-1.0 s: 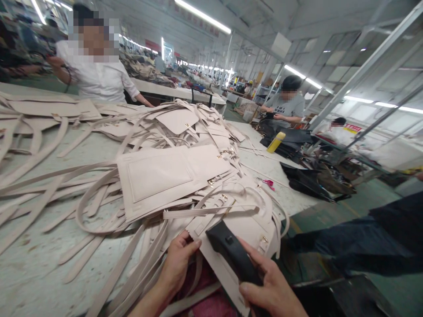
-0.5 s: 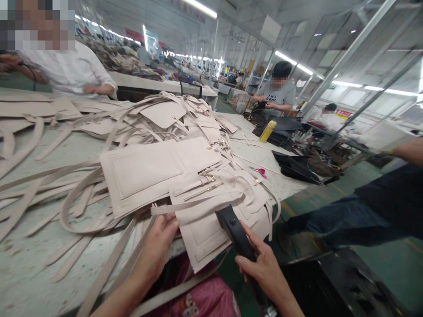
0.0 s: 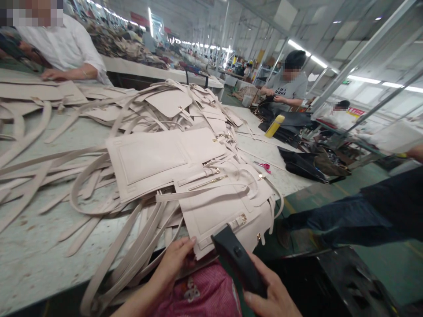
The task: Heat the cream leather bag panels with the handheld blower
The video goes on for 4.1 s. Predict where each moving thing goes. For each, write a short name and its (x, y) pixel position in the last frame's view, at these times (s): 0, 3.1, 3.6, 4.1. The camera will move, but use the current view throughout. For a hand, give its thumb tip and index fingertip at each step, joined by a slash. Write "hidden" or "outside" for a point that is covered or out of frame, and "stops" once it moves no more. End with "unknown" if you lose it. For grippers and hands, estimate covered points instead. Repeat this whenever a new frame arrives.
cream leather bag panel with straps: (211, 214) hidden (52, 120) (52, 120)
cream leather bag panel with straps: (164, 160) (164, 160) (162, 164) (170, 191)

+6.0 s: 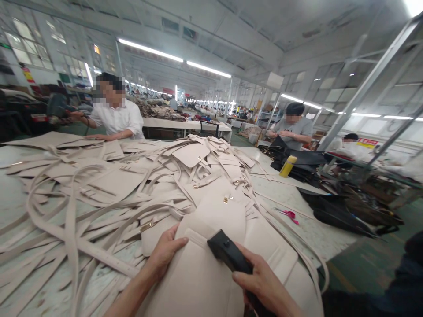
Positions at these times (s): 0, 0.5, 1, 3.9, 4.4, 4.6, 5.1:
black handheld blower with hose: (231, 255) (207, 223) (203, 236) hidden hidden hidden (220, 261)
cream leather bag panel with straps: (202, 260) (195, 265) (199, 270) (238, 216) stops
right hand: (238, 278)/(228, 244) (200, 225)/(195, 212) (199, 250)/(192, 232) unknown

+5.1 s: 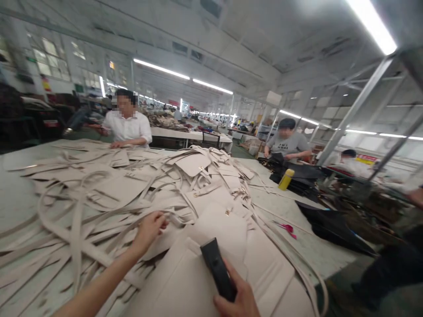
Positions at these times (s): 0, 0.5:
black handheld blower with hose: (219, 269) (207, 252)
left hand: (167, 219)/(168, 223) (192, 246)/(199, 228)
right hand: (221, 300)/(220, 257) (204, 266)/(198, 239)

